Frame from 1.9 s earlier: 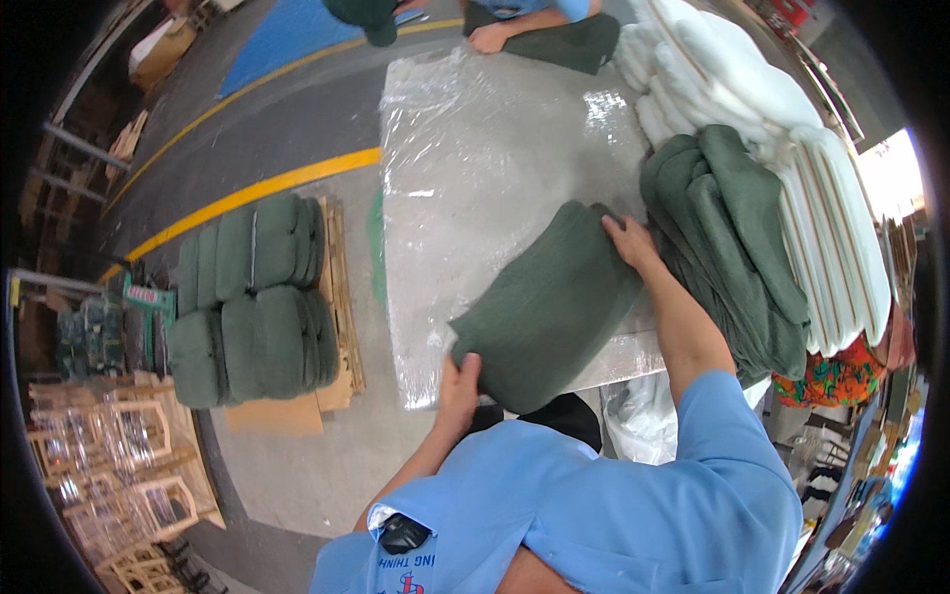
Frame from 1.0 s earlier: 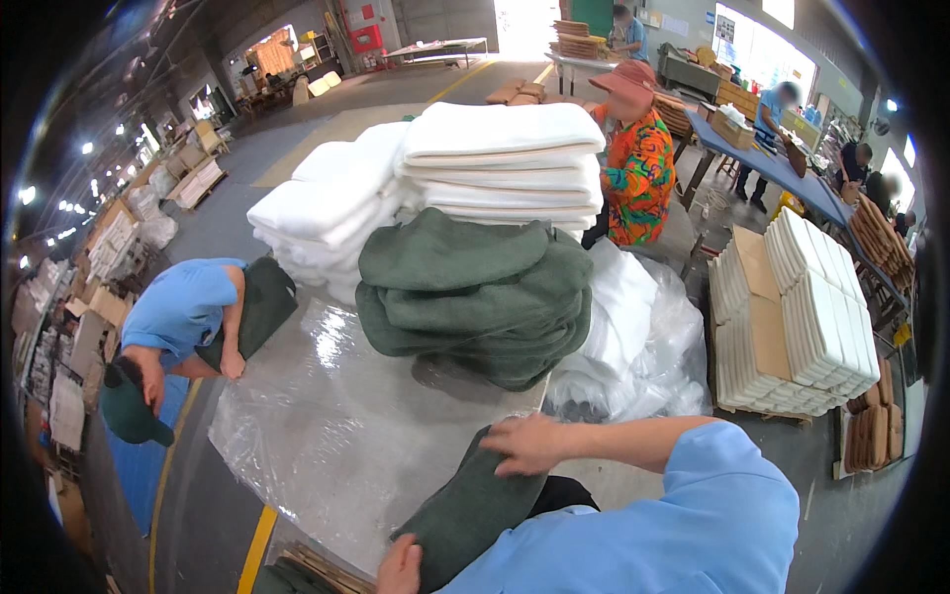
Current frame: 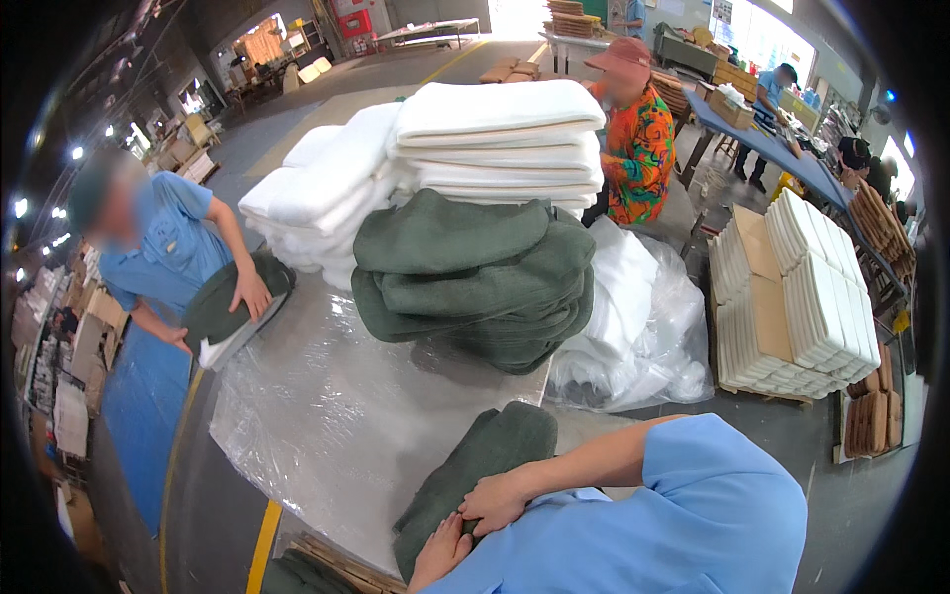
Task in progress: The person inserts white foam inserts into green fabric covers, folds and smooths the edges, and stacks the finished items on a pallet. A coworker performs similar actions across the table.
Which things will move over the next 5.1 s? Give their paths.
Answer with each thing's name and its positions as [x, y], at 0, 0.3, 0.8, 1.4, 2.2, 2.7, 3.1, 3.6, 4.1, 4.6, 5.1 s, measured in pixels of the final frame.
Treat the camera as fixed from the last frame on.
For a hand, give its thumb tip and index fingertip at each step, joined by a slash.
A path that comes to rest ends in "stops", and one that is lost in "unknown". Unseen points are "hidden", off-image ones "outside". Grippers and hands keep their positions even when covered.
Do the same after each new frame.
green covered cushion: [475, 483] [480, 482] [481, 499] [461, 484] [471, 487] [465, 477] [472, 483] [437, 503] [442, 508] [428, 560] outside
left hand: [470, 534]/[460, 514] [463, 525]/[449, 507] [416, 530]/[406, 518] [429, 538]/[393, 532] [405, 529]/[357, 521] [477, 518]/[466, 498] [466, 503]/[455, 485] [439, 538]/[405, 531] [420, 519]/[373, 519] [405, 518]/[372, 530] [485, 579]/[473, 572]
right hand: [477, 535]/[476, 522] [468, 527]/[460, 507] [493, 442]/[484, 418] [501, 443]/[513, 388] [492, 417]/[496, 372] [485, 514]/[479, 495] [471, 497]/[465, 477] [511, 447]/[521, 397] [497, 421]/[520, 395] [498, 410]/[516, 396] [530, 424]/[528, 421]

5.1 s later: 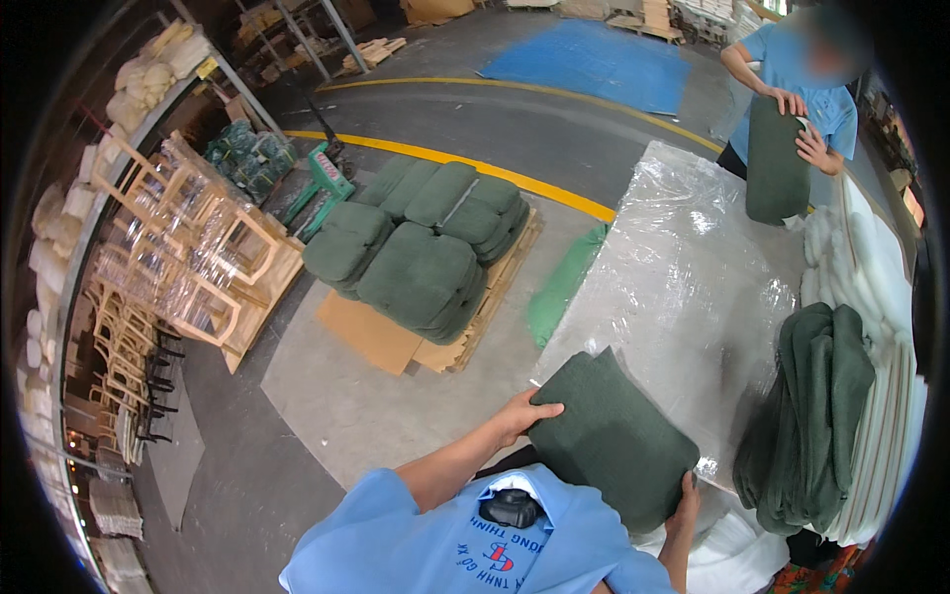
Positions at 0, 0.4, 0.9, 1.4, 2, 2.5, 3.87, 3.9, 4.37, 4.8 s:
green covered cushion: [612, 440] [574, 450] [474, 292] [457, 298] [407, 228] [430, 250] stops
left hand: [565, 406]/[560, 392] [501, 423]/[503, 411] [377, 362]/[409, 351] [396, 400]/[394, 392] [371, 389]/[374, 396] [388, 378]/[385, 391] [401, 333]/[413, 327] [404, 337]/[417, 330] [446, 416]/[466, 405] [503, 453]/[520, 437]
right hand: [690, 469]/[684, 466] [654, 482]/[665, 470] [497, 408]/[500, 363] [468, 314]/[485, 308] [433, 221]/[442, 228] [462, 259]/[480, 265] [472, 415]/[498, 419] [471, 444]/[494, 449] [443, 533]/[461, 548] outside

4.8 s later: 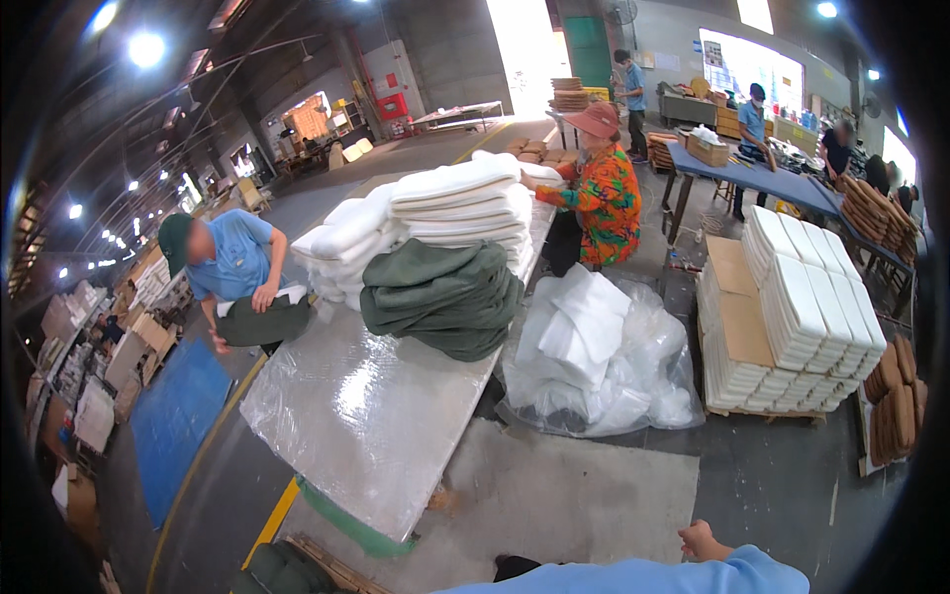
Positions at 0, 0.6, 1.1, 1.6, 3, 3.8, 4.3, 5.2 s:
white foam insert: [456, 178] [456, 178] [462, 184] [455, 187] [409, 434] [409, 432] [404, 428] [413, 440]
left hand: [474, 561]/[463, 550] [430, 433]/[426, 429] [444, 391]/[440, 398] [445, 396]/[437, 403] [336, 483]/[349, 485] [426, 440]/[410, 420] [451, 455]/[441, 426] [333, 461]/[335, 466]
right hand: [674, 534]/[689, 522] [559, 361]/[563, 360] [539, 165]/[535, 175] [504, 149]/[499, 163] [447, 378]/[450, 378] [430, 436]/[431, 424] [456, 382]/[462, 380] [424, 361]/[441, 365]

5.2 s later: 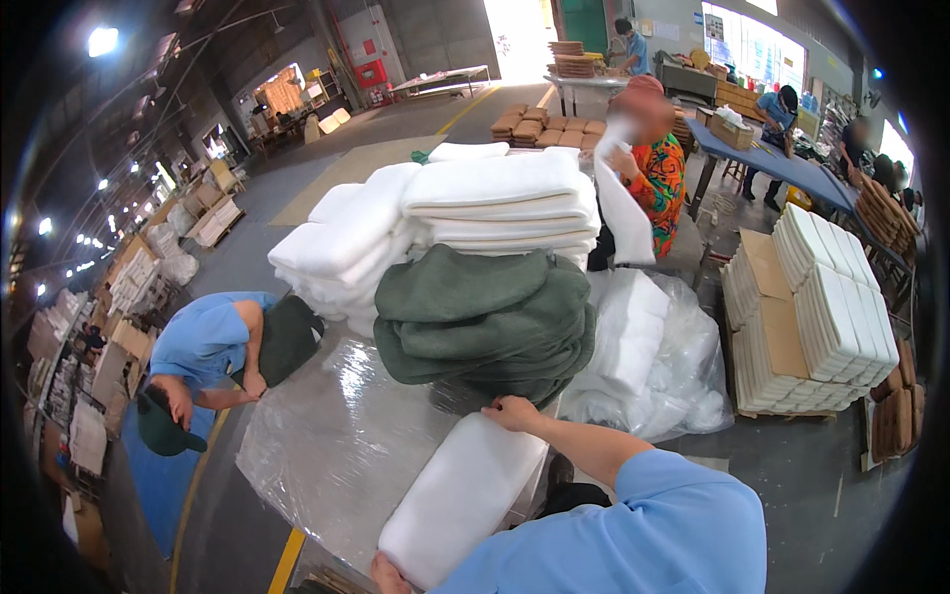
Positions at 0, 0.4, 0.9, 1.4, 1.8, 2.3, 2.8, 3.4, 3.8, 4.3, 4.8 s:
white foam insert: [463, 493] [455, 488] [454, 475] [479, 451] [468, 468] [467, 480] [452, 496] [459, 506] [455, 499] [451, 501] [438, 504]
green fabric cover: [463, 282] [463, 282] [463, 282] [463, 282] [463, 282] [463, 282] [464, 275] [476, 303] stops
left hand: [378, 539]/[379, 538] [378, 535]/[383, 534] [366, 571]/[369, 568] [456, 534]/[427, 524] [455, 536]/[432, 531] [460, 534]/[439, 524] [475, 524]/[444, 517] [487, 530]/[454, 519] [471, 530]/[451, 518] [465, 542]/[451, 523] [439, 579]/[414, 556]
right hand: [478, 411]/[494, 408] [480, 397]/[491, 406] [487, 398]/[484, 425] [492, 406]/[493, 425] [463, 461]/[468, 465] [454, 324]/[445, 299] [449, 286]/[451, 286] [474, 371]/[443, 336] [459, 372]/[442, 347] [461, 372]/[443, 346] [464, 389]/[437, 361]

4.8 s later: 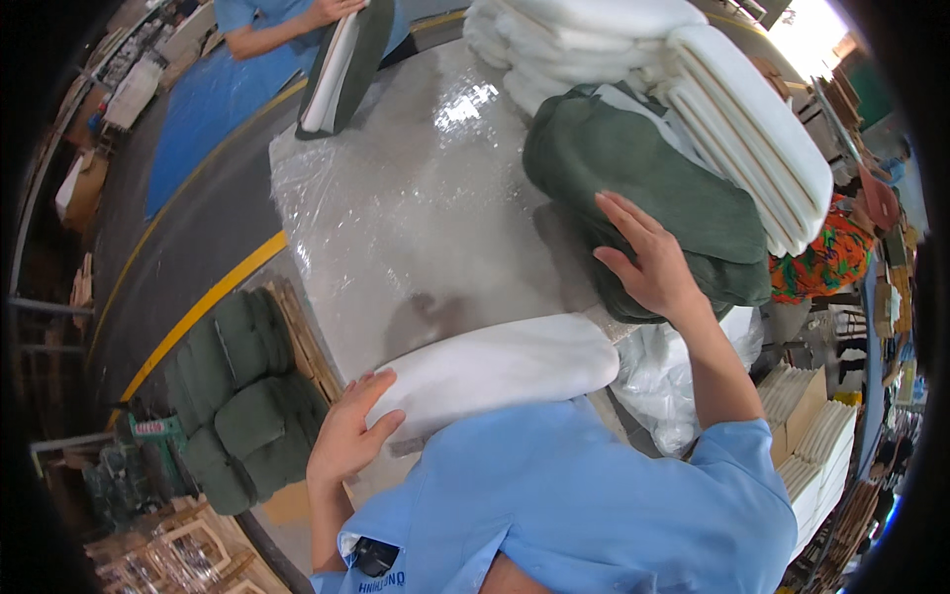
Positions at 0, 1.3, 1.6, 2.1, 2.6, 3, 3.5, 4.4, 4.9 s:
white foam insert: [490, 371] [486, 371] [492, 369] [474, 409] stops
green fabric cover: [650, 186] [650, 186] [650, 186] [547, 275] [433, 237] [457, 236] [456, 269] [471, 294] [467, 284]
left hand: [404, 422]/[395, 377] [448, 415]/[441, 373] [453, 412]/[450, 370] [422, 337]/[380, 267] [350, 312]/[310, 262] [328, 316]/[330, 293] [265, 336]/[366, 217] [394, 328]/[392, 265] [348, 374]/[350, 276]
right hand: [605, 253]/[605, 200] [574, 239]/[574, 191] [580, 203]/[581, 161] [582, 348]/[547, 275] [579, 187]/[508, 164] [574, 155]/[539, 141] [525, 164]/[517, 165] [511, 190]/[505, 191] [523, 243]/[523, 238]

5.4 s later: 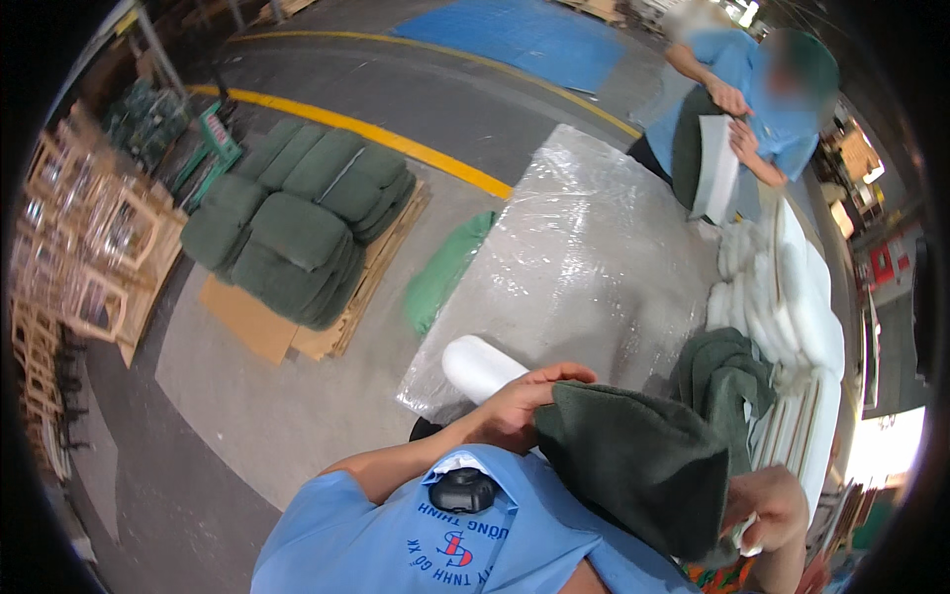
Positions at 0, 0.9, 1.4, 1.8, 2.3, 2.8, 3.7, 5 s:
white foam insert: [490, 374] [490, 374] [518, 397] [513, 411] [513, 411] [513, 411] hidden hidden
green fabric cover: [638, 460] [623, 432] [641, 422] [631, 415] [595, 414] [540, 384] [522, 403] [544, 389]
left hand: [568, 387]/[591, 373] [532, 374]/[534, 338] [532, 408]/[542, 403] [538, 386]/[562, 364] [493, 389]/[509, 373] [456, 367]/[466, 372] [455, 380]/[462, 371] [446, 369]/[458, 347]
right hand: [733, 513]/[733, 498] [566, 338]/[562, 344] [549, 346]/[552, 352] [542, 348]/[548, 353] [526, 363]/[524, 363] [465, 346]/[461, 350] [487, 316]/[490, 298] [637, 442]/[645, 424]

